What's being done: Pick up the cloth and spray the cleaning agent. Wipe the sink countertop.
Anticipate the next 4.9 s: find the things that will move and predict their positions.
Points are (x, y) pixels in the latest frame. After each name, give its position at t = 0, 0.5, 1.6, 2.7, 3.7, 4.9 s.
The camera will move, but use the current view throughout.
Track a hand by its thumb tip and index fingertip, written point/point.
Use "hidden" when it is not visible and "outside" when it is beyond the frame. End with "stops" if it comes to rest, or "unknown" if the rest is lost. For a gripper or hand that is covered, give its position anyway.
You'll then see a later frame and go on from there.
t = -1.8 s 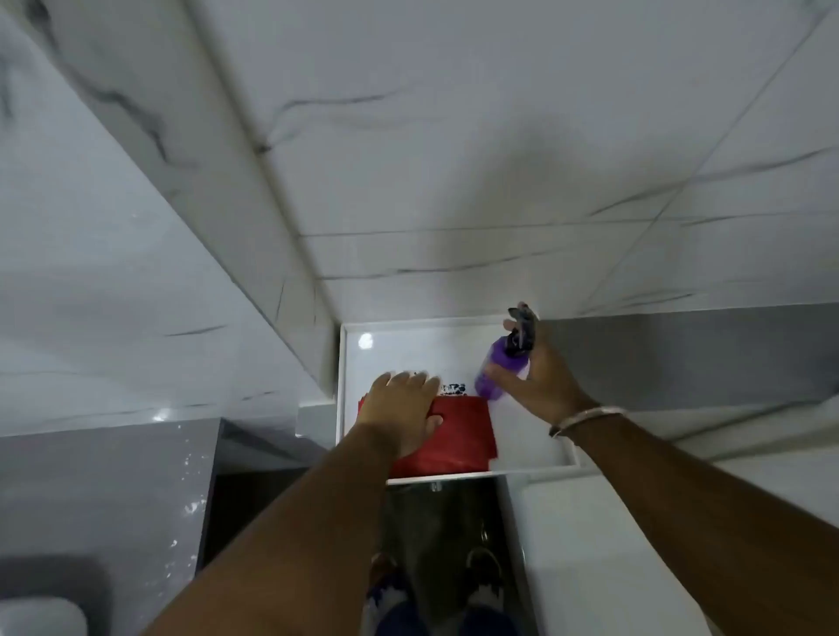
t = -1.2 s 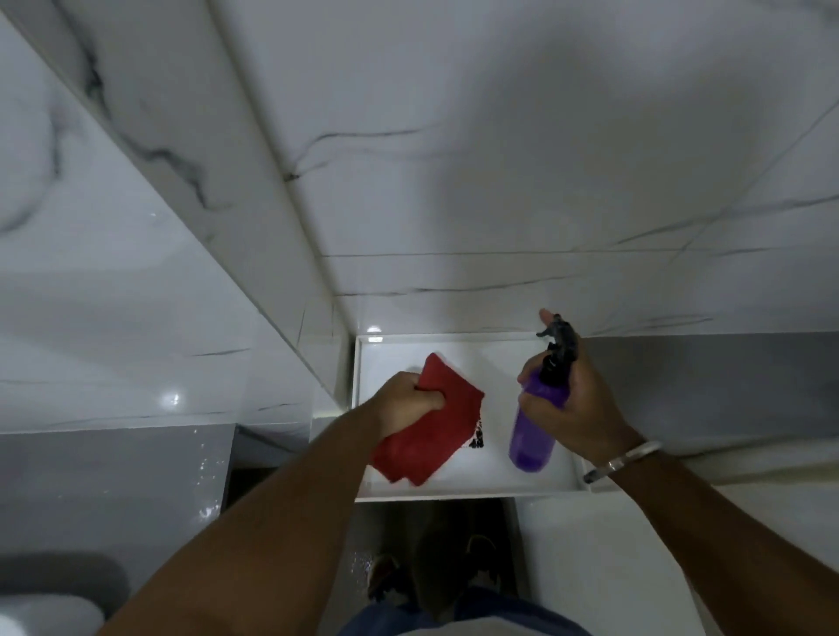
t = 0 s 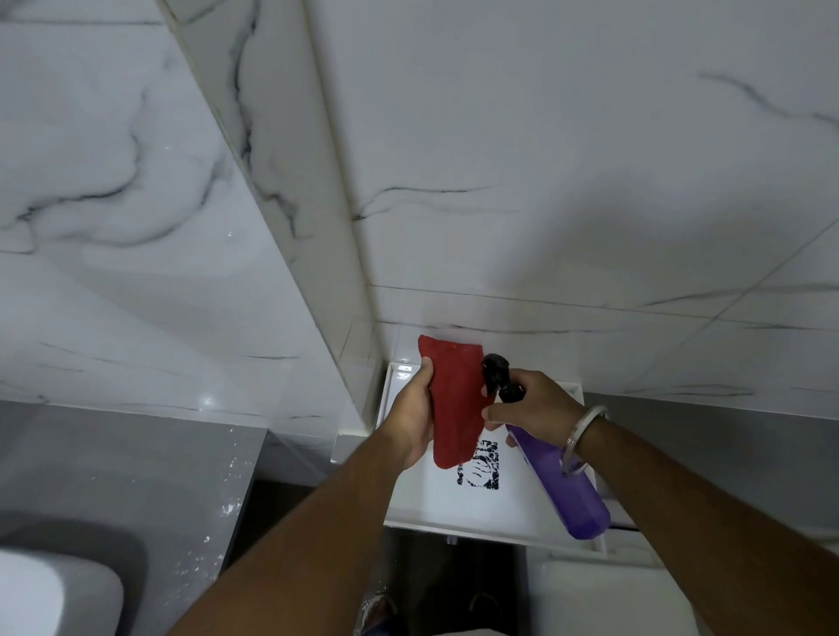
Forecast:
red cloth: (455, 399) (458, 404) (452, 412) (406, 442) (169, 459) (194, 459)
purple spray bottle: (553, 464) (573, 496) (568, 456) (542, 440) hidden hidden
left hand: (427, 359)/(468, 375) (435, 364)/(462, 378) (424, 373)/(456, 382) (389, 417)/(391, 408) (129, 475)/(117, 471) (51, 537)/(20, 499)
right hand: (482, 414)/(485, 399) (485, 453)/(507, 447) (484, 413)/(497, 413) (516, 422)/(544, 409) (206, 466)/(208, 466) (202, 510)/(185, 470)

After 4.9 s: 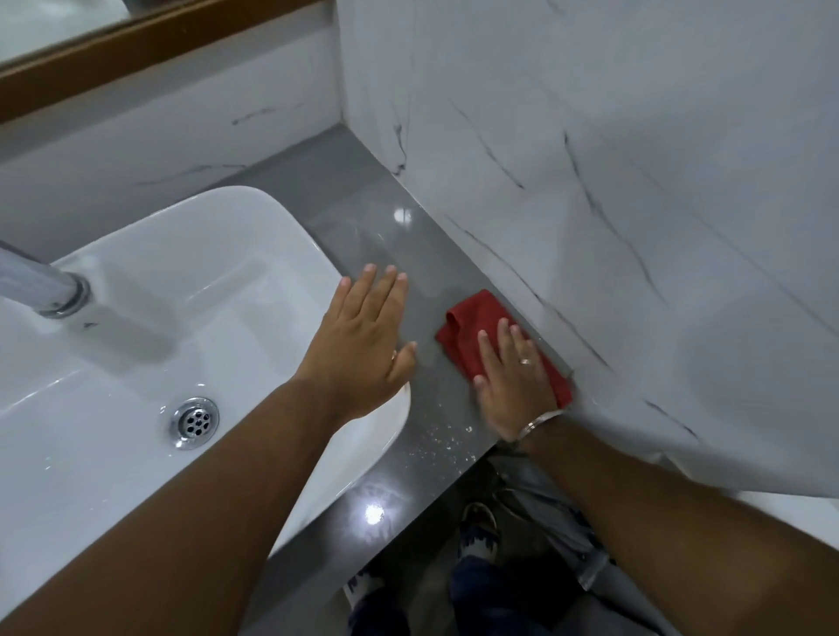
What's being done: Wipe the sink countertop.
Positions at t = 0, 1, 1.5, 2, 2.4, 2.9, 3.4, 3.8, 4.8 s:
red cloth: (493, 341) (513, 344) (484, 371) (458, 385) (383, 471) (406, 460) outside (433, 432) (279, 585)
left hand: (410, 339)/(398, 275) (412, 343)/(404, 279) (393, 420)/(357, 349) outside/(29, 570) outside/(25, 568) outside/(30, 561) outside/(30, 562) outside/(40, 556) outside/(43, 562)
right hand: (469, 393)/(476, 342) (497, 382)/(507, 338) (480, 406)/(482, 357) (464, 432)/(459, 380) (352, 530)/(374, 470) (409, 501)/(414, 450) outside/(253, 616) (406, 484)/(428, 432) outside/(293, 583)

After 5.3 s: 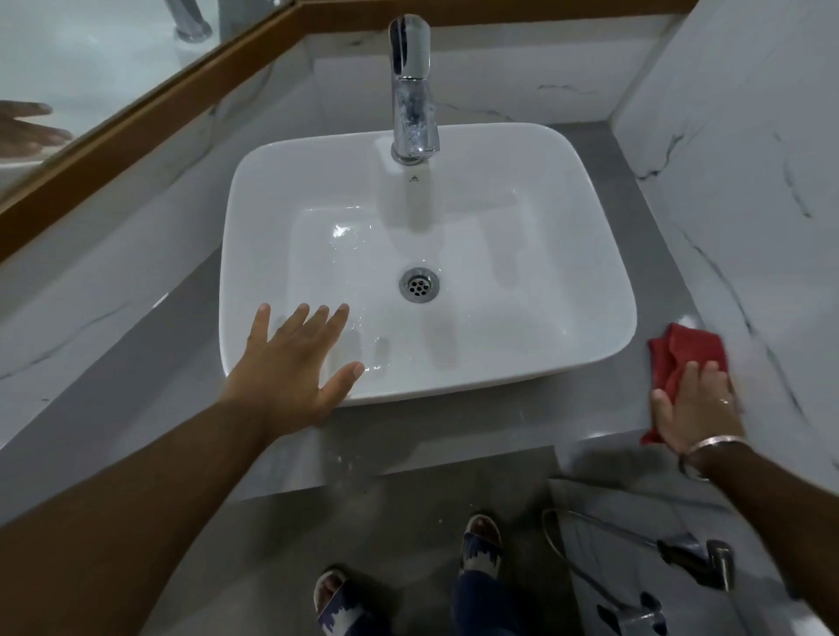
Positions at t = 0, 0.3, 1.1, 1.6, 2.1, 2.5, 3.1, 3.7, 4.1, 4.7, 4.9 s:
red cloth: (687, 367) (462, 426) (411, 426) (268, 439) (371, 439) (287, 452) (262, 450) (230, 452) outside (83, 489) (165, 432)
left hand: (357, 364)/(343, 309) (353, 362)/(340, 308) (126, 420)/(122, 362) (134, 410)/(147, 368) (140, 407)/(151, 365) (138, 408)/(150, 366) (139, 411)/(150, 370) outside outside outside outside
right hand: (659, 395)/(700, 375) (439, 466)/(459, 408) (376, 453)/(408, 413) (239, 485)/(273, 435) (342, 472)/(362, 429) (309, 492)/(308, 438) (273, 499)/(272, 442) (198, 514)/(220, 454) (22, 576)/(25, 513) (87, 538)/(103, 474) (143, 455)/(177, 406)

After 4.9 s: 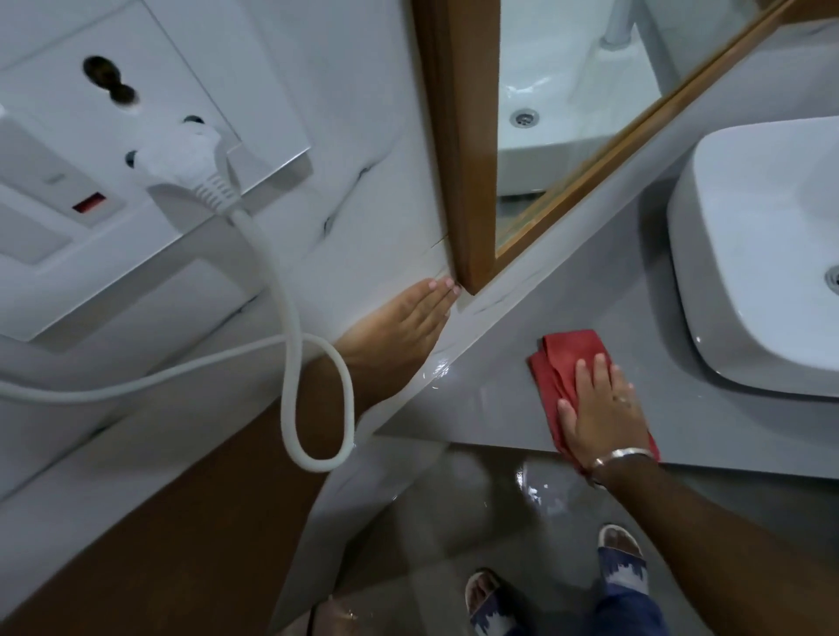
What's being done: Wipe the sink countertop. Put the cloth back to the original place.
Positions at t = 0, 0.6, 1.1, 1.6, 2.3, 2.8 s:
red cloth: (577, 384) (647, 404) (609, 435) (618, 444) outside outside
left hand: (437, 344)/(454, 303) (439, 346)/(458, 300) (510, 402)/(523, 362) (581, 427)/(585, 394) outside outside
right hand: (559, 400)/(583, 363) (652, 425)/(650, 368) (650, 473)/(632, 402) (669, 435)/(664, 421) outside unknown

